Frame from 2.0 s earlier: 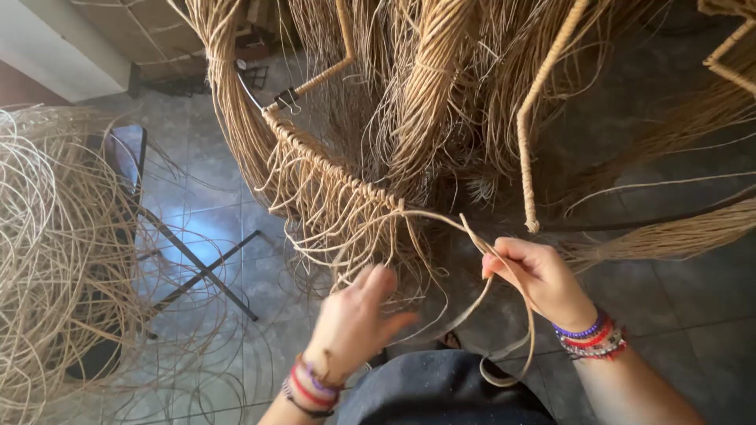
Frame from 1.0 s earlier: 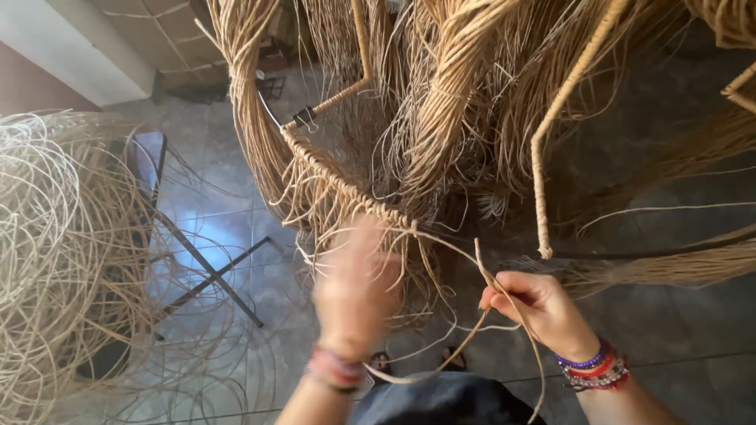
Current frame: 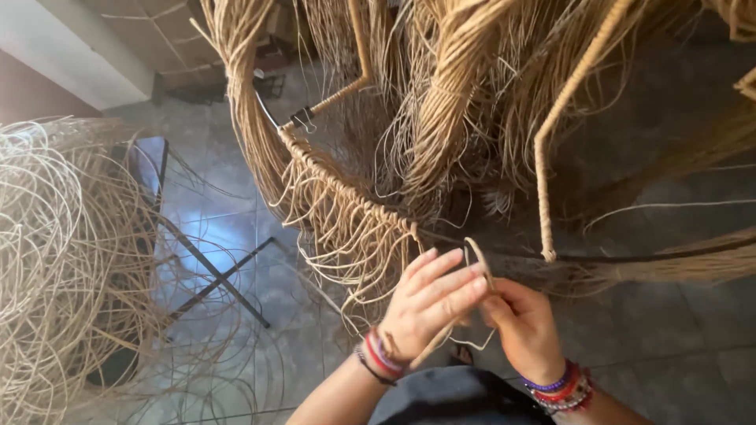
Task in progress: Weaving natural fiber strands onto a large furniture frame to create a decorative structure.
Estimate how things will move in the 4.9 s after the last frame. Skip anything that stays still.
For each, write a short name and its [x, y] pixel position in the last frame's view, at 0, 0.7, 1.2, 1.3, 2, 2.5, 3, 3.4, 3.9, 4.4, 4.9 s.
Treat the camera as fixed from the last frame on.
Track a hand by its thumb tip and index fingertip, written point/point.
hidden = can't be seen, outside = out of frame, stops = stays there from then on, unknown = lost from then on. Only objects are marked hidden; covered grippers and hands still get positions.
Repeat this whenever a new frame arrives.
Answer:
tan fiber strand: [487, 281] [471, 262] [477, 251] [476, 253] [454, 287] [342, 241] hidden hidden hidden hidden hidden
tan fiber strand: hidden hidden hidden hidden hidden hidden hidden hidden hidden [42, 260] outside
left hand: [464, 322]/[483, 284] [416, 178]/[423, 228] [409, 147]/[420, 192] [415, 170]/[430, 213] [427, 305]/[417, 339] [339, 234]/[347, 268] [282, 342]/[288, 311] [25, 396]/[46, 378] outside [20, 304]/[58, 296] outside/[34, 270]
right hand: [486, 294]/[479, 309] [485, 297]/[473, 294] [491, 303]/[480, 302] [483, 299]/[469, 298] [481, 256]/[490, 251] [476, 255]/[490, 255] [308, 318]/[291, 309] [107, 401]/[87, 389] outside [43, 269]/[47, 264] outside/[25, 280]

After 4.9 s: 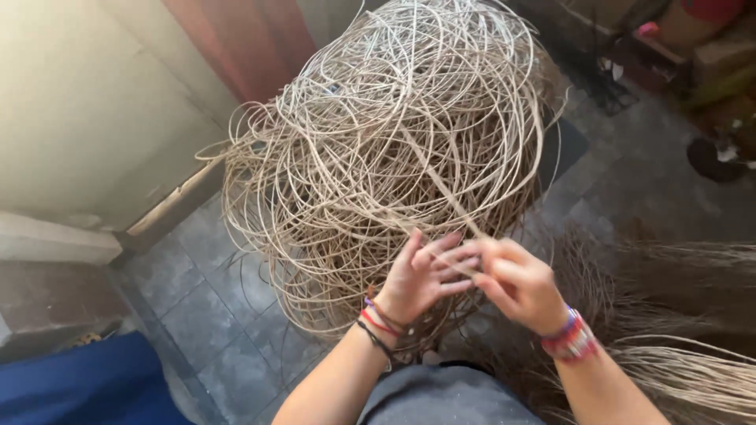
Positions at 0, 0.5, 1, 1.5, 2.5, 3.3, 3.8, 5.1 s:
tan fiber strand: [475, 234] [490, 282] [515, 301] [511, 279] [506, 242] [501, 251] [501, 250] [487, 235]
left hand: [417, 229]/[461, 234] [501, 280]/[512, 309] [522, 338]/[534, 300] [550, 385]/[547, 388] [468, 276]/[492, 279] [474, 212]/[500, 221] [473, 205]/[492, 214] [478, 212]/[508, 218]
right hand: [475, 277]/[494, 289] [562, 322]/[554, 293] [535, 323]/[534, 344] [520, 292]/[502, 290] [519, 242]/[499, 255] [512, 272]/[506, 272] [523, 282]/[518, 293] [497, 251]/[488, 251]

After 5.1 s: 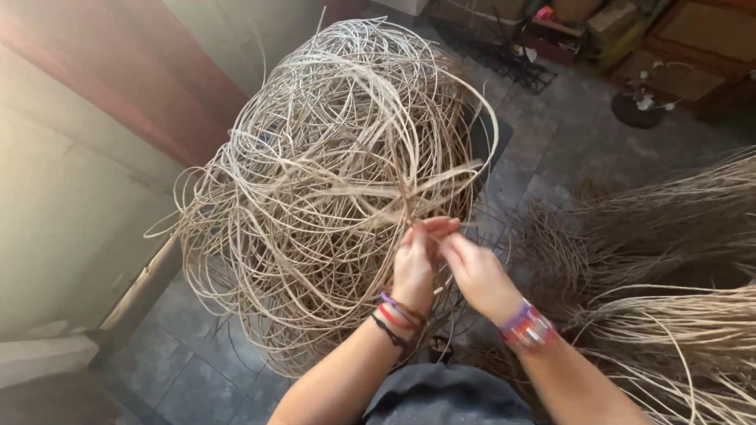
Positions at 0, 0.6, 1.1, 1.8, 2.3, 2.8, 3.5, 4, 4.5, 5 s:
tan fiber strand: [432, 238] [451, 225] [449, 257] [507, 282] [569, 413] outside outside outside outside outside
left hand: [417, 220]/[446, 218] [455, 288]/[465, 300] [460, 265]/[470, 283] [501, 301]/[514, 286] [599, 402]/[628, 418] outside outside outside outside outside
right hand: [445, 251]/[438, 253] [460, 233]/[451, 246] [474, 258]/[457, 256] [519, 289]/[511, 302] outside outside outside outside outside outside

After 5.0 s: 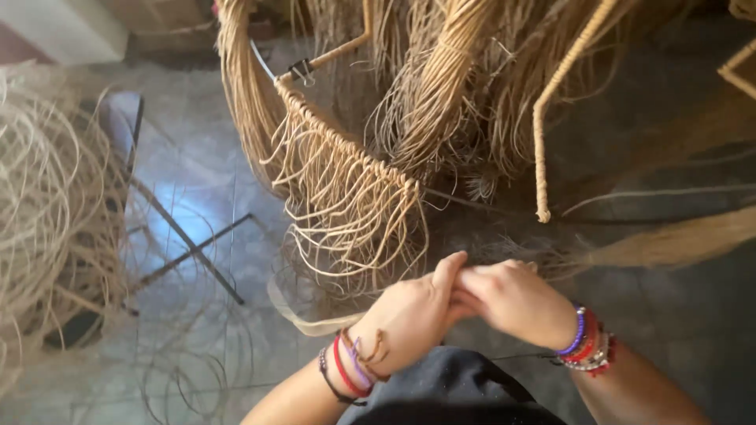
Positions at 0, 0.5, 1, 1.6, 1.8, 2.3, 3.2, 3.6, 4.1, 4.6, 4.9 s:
tan fiber strand: [455, 289] [439, 278] [433, 267] [485, 178] [465, 192] [490, 259] [499, 241] [495, 242] [495, 252] [491, 256] [482, 256]
left hand: [476, 310]/[461, 255] [382, 280]/[384, 272] [374, 268]/[378, 267] [450, 297]/[463, 286] [466, 253]/[458, 202] [481, 303]/[460, 306] [502, 284]/[493, 278] [484, 286]/[488, 284] [502, 278]/[504, 288] [504, 292]/[492, 302] [471, 292]/[452, 301]
right hand: [452, 303]/[456, 296] [507, 276]/[492, 280] [509, 276]/[518, 286] [521, 195]/[517, 173] [489, 197]/[482, 195] [504, 276]/[485, 263] [510, 259]/[501, 275] [503, 269]/[491, 265] [507, 258]/[501, 251] [506, 257]/[495, 248] [497, 261]/[489, 249]

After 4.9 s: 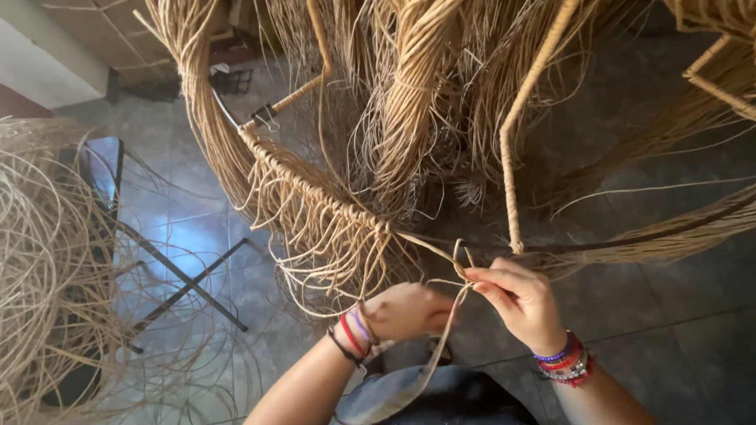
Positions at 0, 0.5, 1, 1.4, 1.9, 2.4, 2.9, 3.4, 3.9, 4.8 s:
tan fiber strand: [464, 280] [459, 282] [453, 276] [442, 277] [443, 273] [438, 275] [428, 253] [427, 243] [416, 285] [345, 255]
left hand: [457, 316]/[440, 326] [455, 319]/[447, 331] [462, 309]/[466, 304] [443, 315]/[443, 315] [444, 311]/[436, 265] [407, 226]/[412, 267] [363, 180]/[373, 221] [360, 161]/[377, 203] [395, 299]/[421, 309] [359, 271]/[358, 277]
right hand: [477, 286]/[468, 273] [471, 286]/[460, 273] [467, 282]/[454, 270] [455, 280]/[445, 269] [455, 282]/[447, 272] [453, 282]/[451, 280] [453, 291]/[441, 270] [450, 290]/[442, 269] [412, 326]/[398, 305] [450, 246]/[450, 234]

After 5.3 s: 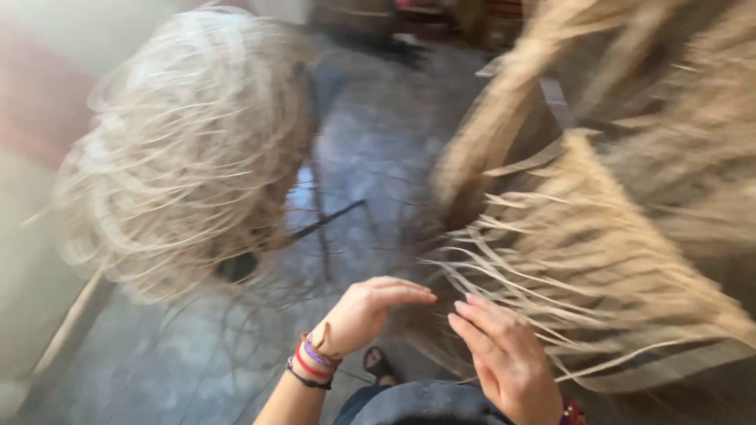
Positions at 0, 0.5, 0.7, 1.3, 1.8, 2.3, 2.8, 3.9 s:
tan fiber strand: hidden hidden hidden [184, 184] [244, 186] [256, 198] [227, 186] [220, 174]
left hand: [380, 311]/[433, 300] [211, 250]/[223, 241] [175, 220]/[181, 209] [190, 203]/[218, 204] [187, 186]/[216, 168] [300, 253]/[310, 223] [229, 178]/[243, 183] [178, 142]/[209, 147]
right hand: [475, 346]/[452, 320] [247, 279]/[230, 264] [211, 231]/[192, 222] [194, 185]/[184, 189] [270, 200]/[271, 201] [265, 204]/[263, 220] [255, 206]/[249, 202] [265, 211]/[264, 233]

